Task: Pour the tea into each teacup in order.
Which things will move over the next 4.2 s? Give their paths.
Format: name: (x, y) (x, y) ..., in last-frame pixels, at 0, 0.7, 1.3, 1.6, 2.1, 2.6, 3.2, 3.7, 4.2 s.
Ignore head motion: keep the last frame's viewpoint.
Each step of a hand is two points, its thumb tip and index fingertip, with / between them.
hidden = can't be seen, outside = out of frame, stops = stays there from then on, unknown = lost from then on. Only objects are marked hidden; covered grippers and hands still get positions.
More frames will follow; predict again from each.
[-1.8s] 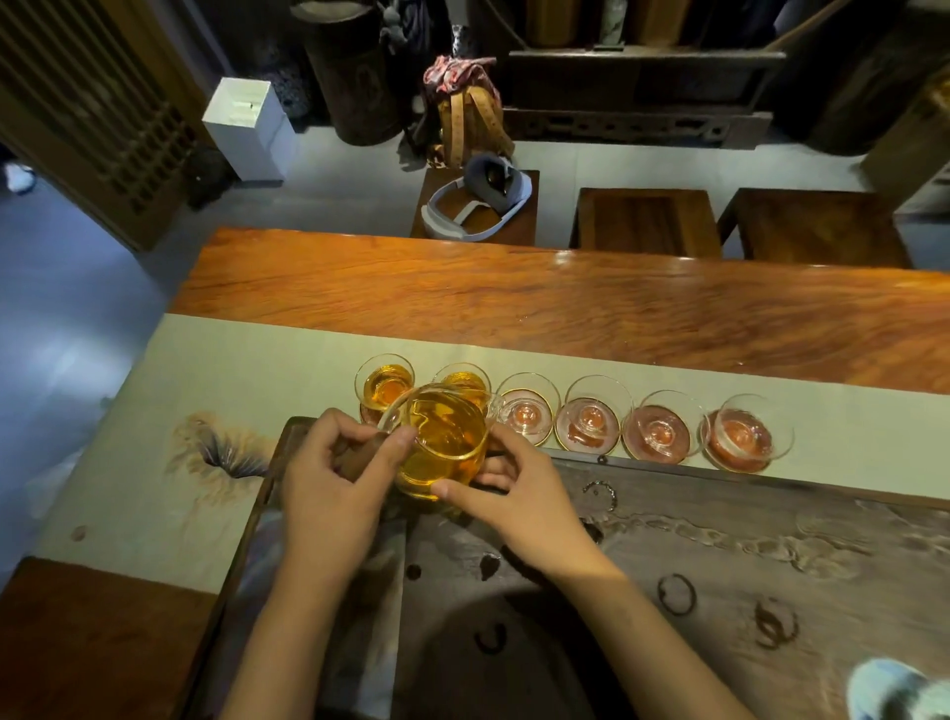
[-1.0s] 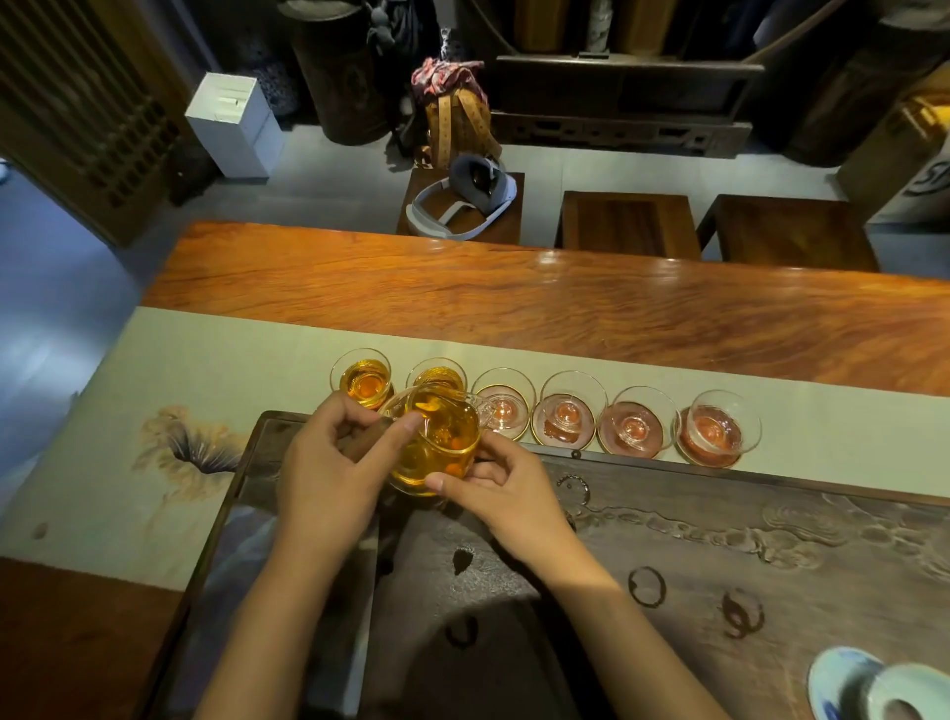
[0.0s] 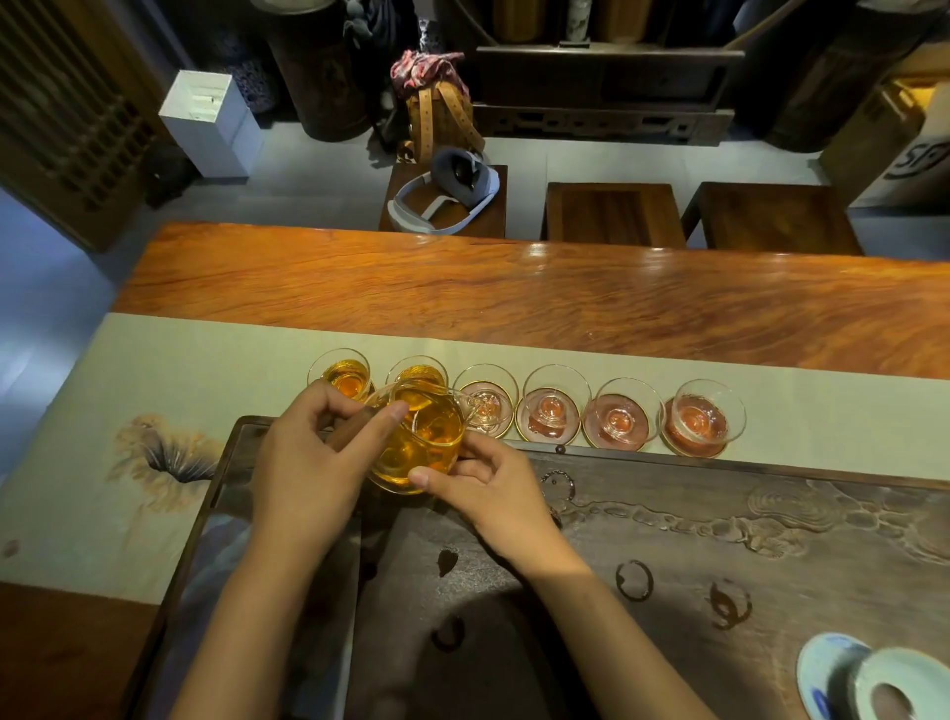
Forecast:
glass fairness cup with wooden handle: (416, 436) (416, 438) (416, 439) (418, 439) (422, 440) (424, 437) (421, 438) (419, 446) (482, 442)
left hand: (397, 406)/(367, 415) (401, 406)/(368, 418) (404, 407)/(369, 418) (404, 408)/(369, 420) (411, 407)/(375, 417) (419, 403)/(382, 419) (415, 404)/(379, 423) (393, 438)/(370, 442) (464, 425)/(427, 432)
right hand: (412, 473)/(426, 432) (418, 476)/(429, 433) (421, 473)/(428, 432) (420, 470)/(427, 429) (423, 473)/(426, 434) (425, 469)/(427, 432) (425, 474)/(427, 438) (419, 493)/(435, 435) (481, 497)/(496, 439)

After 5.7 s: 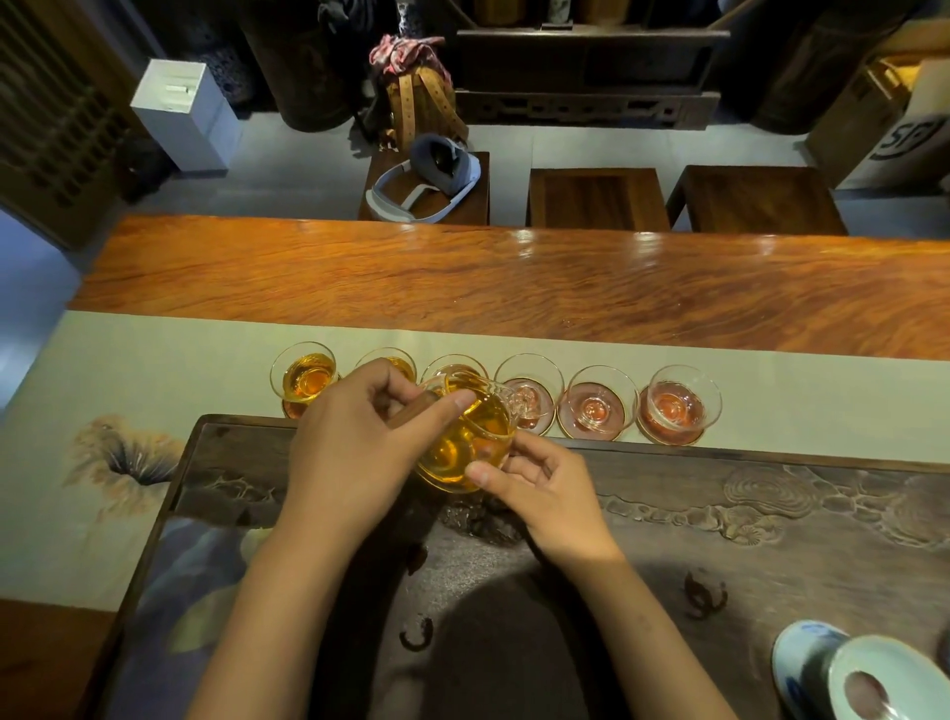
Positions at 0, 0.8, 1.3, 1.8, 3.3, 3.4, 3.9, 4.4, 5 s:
glass fairness cup with wooden handle: (466, 434) (471, 431) (471, 432) (474, 433) (473, 435) (468, 433) (500, 415) (540, 418) (554, 419)
left hand: (465, 388)/(424, 391) (479, 384)/(428, 410) (482, 388)/(428, 412) (491, 390)/(431, 412) (493, 393)/(433, 413) (476, 391)/(427, 413) (485, 399)/(445, 410) (557, 383)/(503, 392) (581, 372)/(529, 389)
right hand: (471, 472)/(474, 433) (474, 469)/(475, 434) (477, 472)/(476, 439) (479, 474)/(476, 446) (473, 471)/(475, 437) (471, 473)/(473, 431) (501, 474)/(529, 399) (546, 467)/(566, 415) (563, 460)/(569, 422)

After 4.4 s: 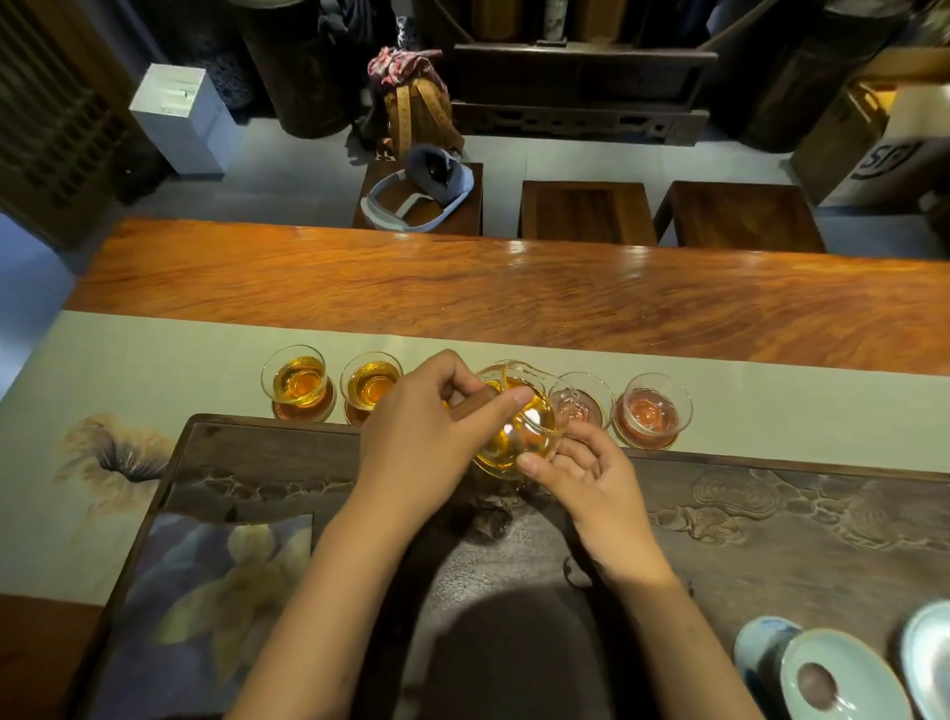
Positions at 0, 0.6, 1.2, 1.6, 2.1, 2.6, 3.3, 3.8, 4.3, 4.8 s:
glass fairness cup with wooden handle: (517, 420) (529, 421) (534, 421) (536, 421) (536, 419) (536, 419) (539, 420) (537, 422) (542, 422) (546, 424)
left hand: (530, 386)/(481, 394) (551, 377)/(506, 392) (565, 376)/(514, 388) (565, 380)/(514, 386) (562, 376)/(513, 385) (564, 371)/(512, 379) (574, 371)/(519, 379) (574, 372)/(518, 379) (581, 368)/(524, 377) (586, 370)/(532, 380)
right hand: (521, 467)/(545, 419) (538, 460)/(547, 425) (550, 457)/(559, 426) (551, 455)/(559, 426) (552, 450)/(561, 424) (552, 448)/(557, 425) (555, 452)/(557, 426) (552, 450)/(551, 431) (558, 452)/(556, 429) (562, 457)/(556, 434)

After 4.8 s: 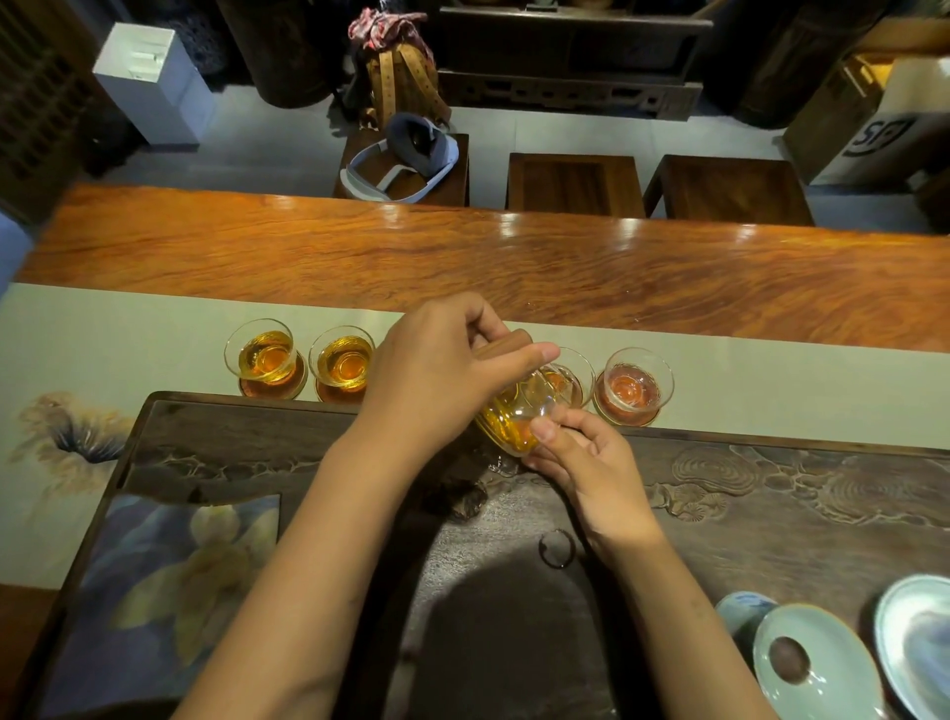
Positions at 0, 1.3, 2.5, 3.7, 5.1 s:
glass fairness cup with wooden handle: (520, 399) (514, 393) (543, 386) (581, 372) (613, 363)
left hand: (560, 340)/(504, 352) (552, 331)/(496, 344) (551, 356)/(509, 361) (664, 317)/(612, 312) (710, 323)/(663, 303)
right hand: (536, 433)/(533, 410) (520, 419)/(524, 406) (548, 440)/(565, 397) (602, 397)/(584, 385) (621, 384)/(593, 381)

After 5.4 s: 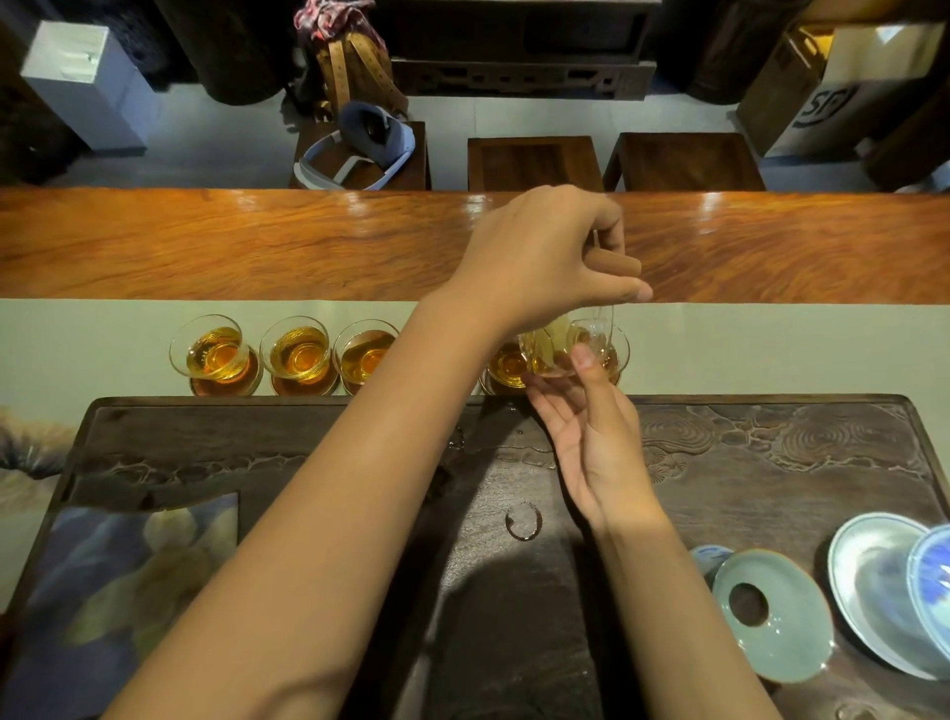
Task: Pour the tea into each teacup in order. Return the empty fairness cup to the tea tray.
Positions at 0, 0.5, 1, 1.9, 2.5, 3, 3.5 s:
glass fairness cup with wooden handle: (566, 330) (574, 322) (584, 307) (573, 326) (414, 357) (88, 573) (66, 610)
left hand: (655, 284)/(612, 267) (671, 278)/(631, 260) (686, 255)/(645, 236) (643, 279)/(604, 266) (353, 413)/(354, 393) (13, 686)/outside outside
right hand: (577, 350)/(552, 347) (589, 348)/(562, 341) (599, 330)/(572, 320) (573, 348)/(566, 339) (417, 433)/(474, 327) (121, 636)/(135, 493) (117, 663)/(124, 528)

